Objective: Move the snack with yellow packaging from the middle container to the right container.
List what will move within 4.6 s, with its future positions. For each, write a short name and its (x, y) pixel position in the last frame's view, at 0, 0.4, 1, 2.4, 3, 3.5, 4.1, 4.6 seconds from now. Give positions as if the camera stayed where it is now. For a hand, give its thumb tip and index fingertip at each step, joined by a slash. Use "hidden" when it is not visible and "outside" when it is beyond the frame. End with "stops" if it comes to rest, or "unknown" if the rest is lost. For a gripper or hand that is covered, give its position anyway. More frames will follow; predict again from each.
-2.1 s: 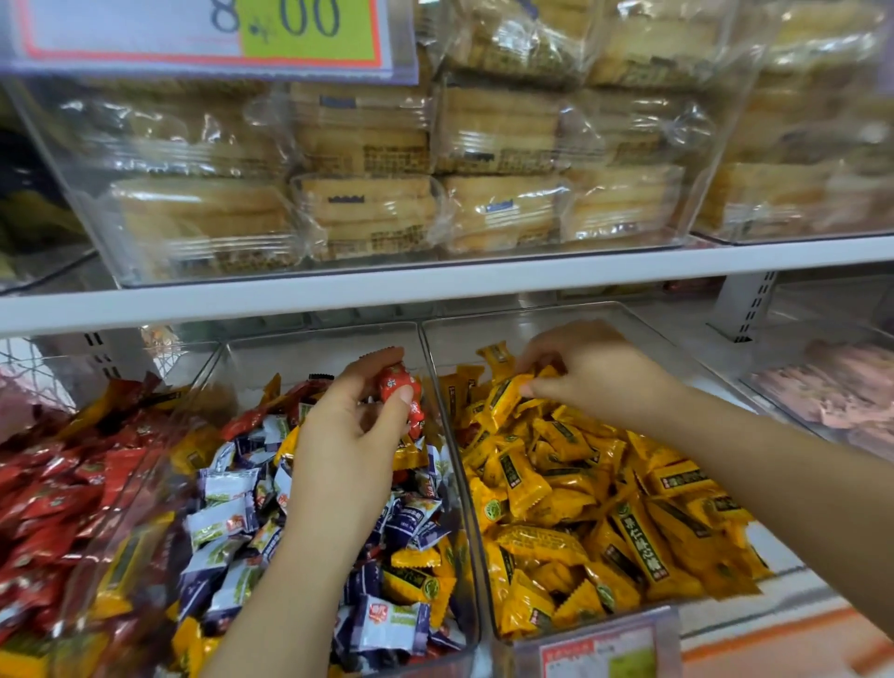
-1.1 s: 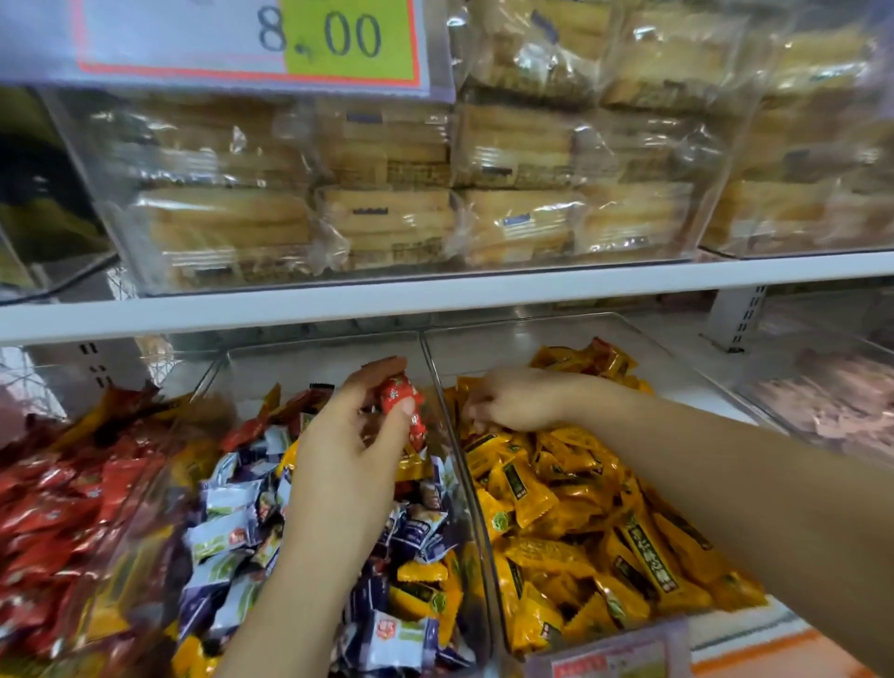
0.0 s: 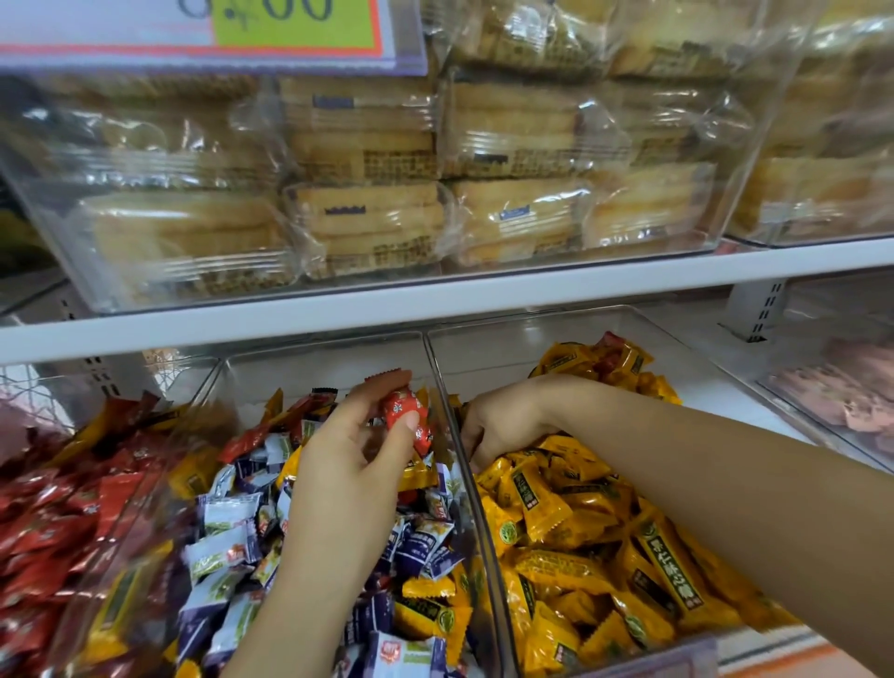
red wrapped candy: (407, 412) (407, 409) (226, 513) hidden hidden hidden hidden hidden
red wrapped candy: hidden (477, 419) (405, 514) hidden hidden hidden hidden hidden
left hand: (416, 411)/(421, 376) (418, 406)/(420, 371) (249, 525)/(269, 449) (498, 379)/(510, 350) (466, 413)/(474, 428) (453, 347)/(489, 356) (636, 396)/(654, 369) (595, 440)/(603, 416)
right hand: (464, 463)/(455, 459) (469, 423)/(457, 410) (377, 524)/(355, 533) (679, 443)/(653, 423) (626, 461)/(614, 445) (566, 439)/(531, 431) (746, 395)/(704, 373) (750, 402)/(707, 380)

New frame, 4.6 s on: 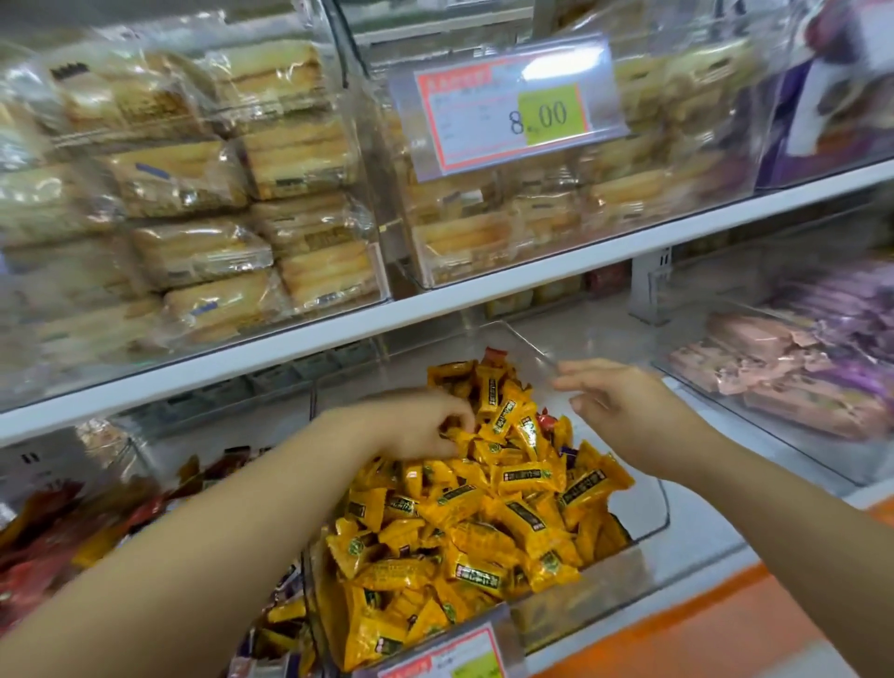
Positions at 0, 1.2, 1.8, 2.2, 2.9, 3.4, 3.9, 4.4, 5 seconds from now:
red wrapped candy: hidden (541, 405) (472, 384) (470, 414) (456, 394) (291, 460) outside hidden hidden
left hand: (461, 449)/(475, 425) (482, 452)/(484, 437) (480, 390)/(488, 367) (460, 429)/(480, 393) (463, 397)/(478, 385) (327, 444)/(340, 420) outside (209, 470)/(251, 446) (491, 351)/(495, 340)
right hand: (572, 392)/(542, 378) (577, 392)/(540, 381) (573, 392)/(538, 379) (569, 393)/(538, 380) (575, 395)/(539, 381) (478, 439)/(461, 420) (311, 502)/(304, 493) (413, 443)/(391, 438) (594, 394)/(583, 399)

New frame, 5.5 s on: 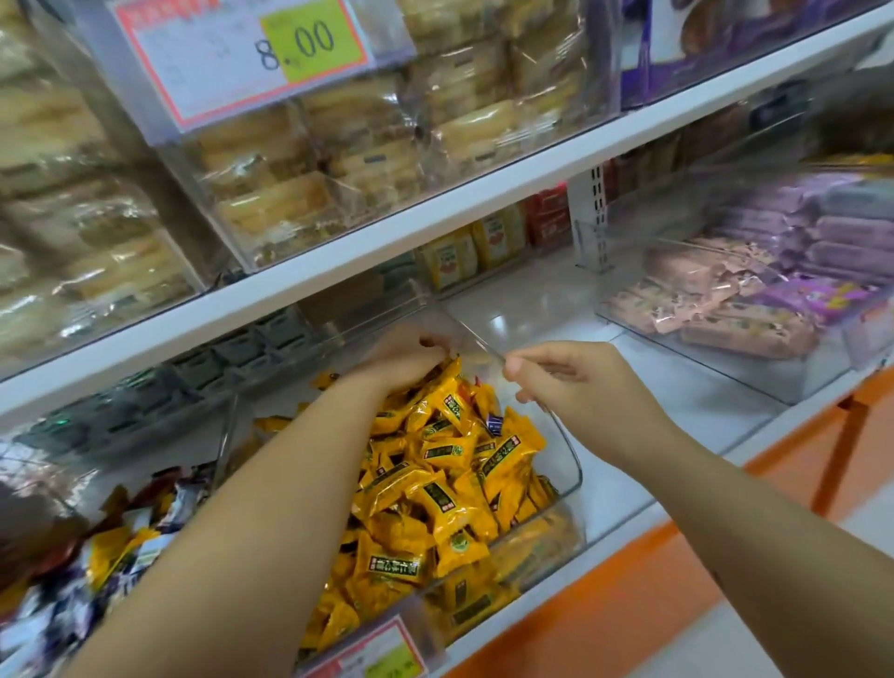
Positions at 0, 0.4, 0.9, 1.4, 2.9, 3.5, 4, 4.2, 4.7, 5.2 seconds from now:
red wrapped candy: (425, 349) (426, 364) (191, 472) outside hidden hidden hidden hidden hidden hidden
left hand: (446, 347)/(458, 343) (424, 378)/(435, 362) (182, 488)/(179, 465) outside (403, 443)/(393, 410) (521, 491)/(523, 439) (417, 449)/(428, 402) (372, 442)/(387, 391) (485, 421)/(498, 388) (361, 391)/(375, 366)
right hand: (506, 359)/(496, 373) (507, 358)/(493, 364) (326, 445)/(305, 439) (187, 513)/(194, 496) (531, 402)/(505, 376) (529, 400)/(504, 375) (531, 399)/(507, 372) (531, 401)/(505, 373) (527, 402)/(504, 378) (523, 401)/(501, 376)

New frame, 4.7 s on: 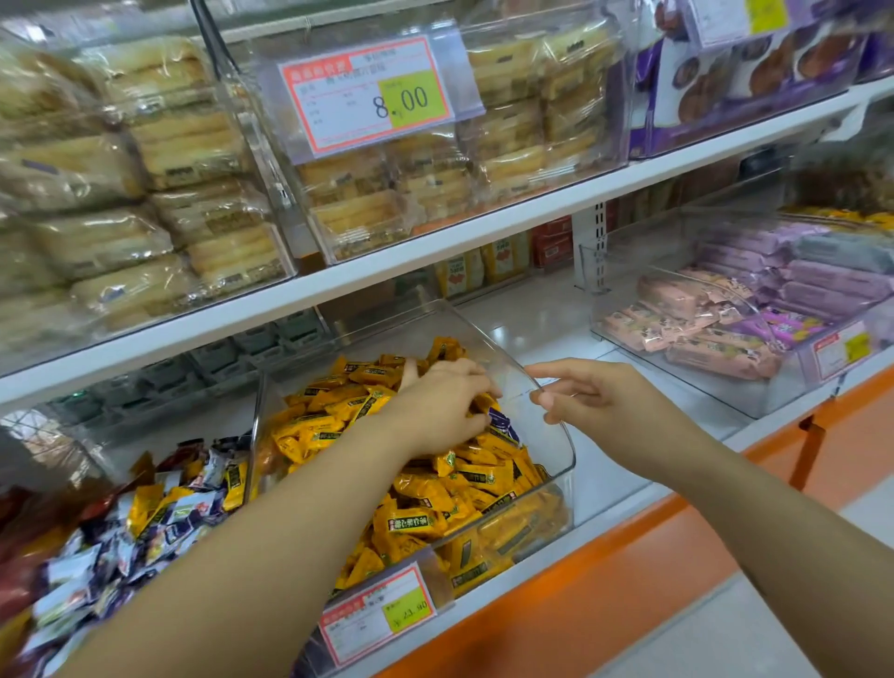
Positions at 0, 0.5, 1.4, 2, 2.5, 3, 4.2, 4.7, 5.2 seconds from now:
red wrapped candy: (474, 403) (474, 403) (491, 397) (232, 456) outside hidden hidden hidden hidden
left hand: (492, 412)/(504, 385) (382, 379)/(395, 358) (491, 403)/(488, 388) (329, 418)/(340, 399) outside (108, 492)/(144, 460) (505, 446)/(509, 418) (506, 449)/(510, 417) (511, 442)/(527, 431)
right hand: (534, 393)/(518, 370) (532, 391)/(515, 368) (534, 391)/(519, 367) (415, 408)/(393, 396) (236, 478)/(258, 467) (252, 475)/(249, 451) (563, 404)/(531, 384) stops

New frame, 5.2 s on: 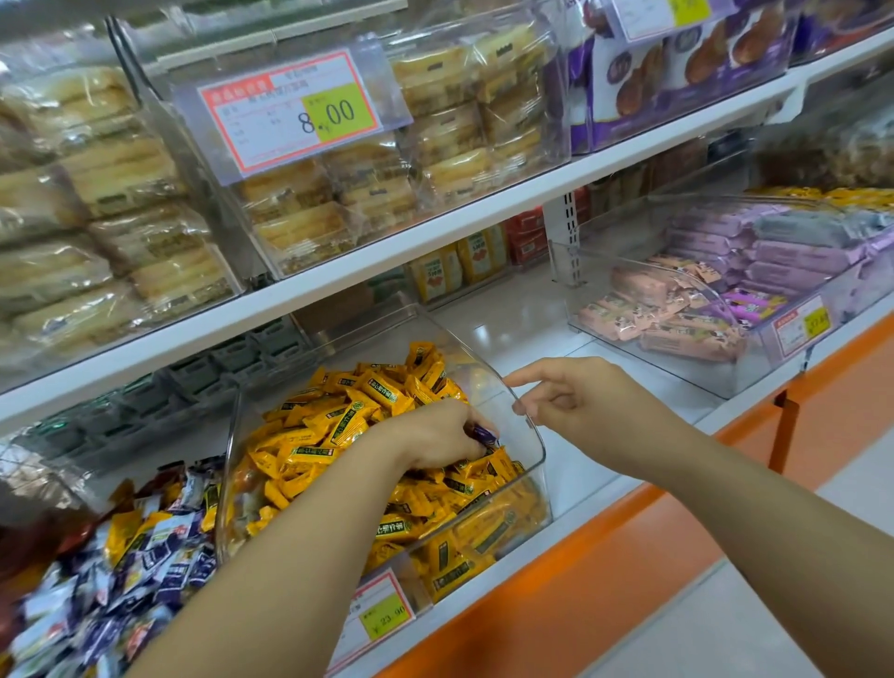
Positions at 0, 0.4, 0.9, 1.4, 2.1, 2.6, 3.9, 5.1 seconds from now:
purple and white wrapped candy: (482, 435) (480, 415) (154, 451) hidden hidden hidden hidden hidden
left hand: (487, 441)/(503, 429) (493, 426)/(495, 427) (204, 447)/(193, 412) (368, 402)/(383, 378) (494, 437)/(484, 412) (502, 429)/(487, 407) (258, 415)/(269, 402) (454, 400)/(473, 391)
right hand: (532, 400)/(500, 383) (527, 393)/(497, 382) (455, 428)/(455, 395) (495, 394)/(466, 385) (516, 401)/(491, 384) (505, 395)/(487, 381) (472, 372)/(438, 369) (488, 385)/(463, 372)

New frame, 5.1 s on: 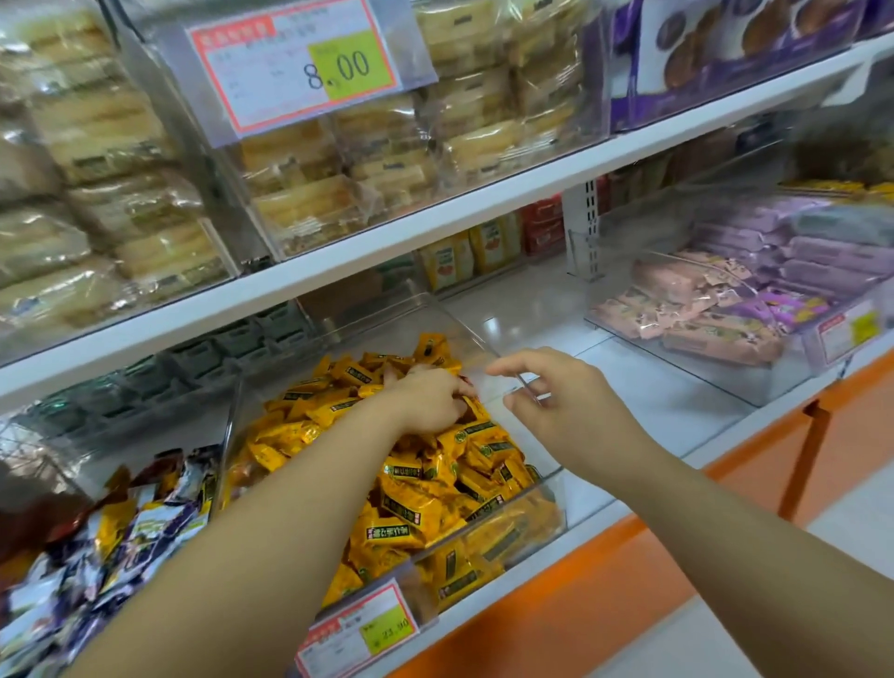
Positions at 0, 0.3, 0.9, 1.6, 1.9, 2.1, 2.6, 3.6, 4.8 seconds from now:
red wrapped candy: (464, 383) (458, 358) (73, 478) hidden hidden hidden hidden hidden hidden
left hand: (464, 396)/(484, 387) (442, 369)/(464, 346) (54, 522)/(82, 457) outside (218, 485)/(261, 453) (392, 453)/(418, 435) (488, 496)/(523, 464) (480, 535)/(518, 510) (326, 416)/(350, 378)
right hand: (503, 383)/(477, 368) (505, 391)/(477, 370) (337, 436)/(310, 431) (184, 490)/(156, 490) (352, 409)/(318, 410) (467, 370)/(442, 366) (527, 440)/(494, 394) (525, 442)/(489, 392) (464, 430)/(437, 396)

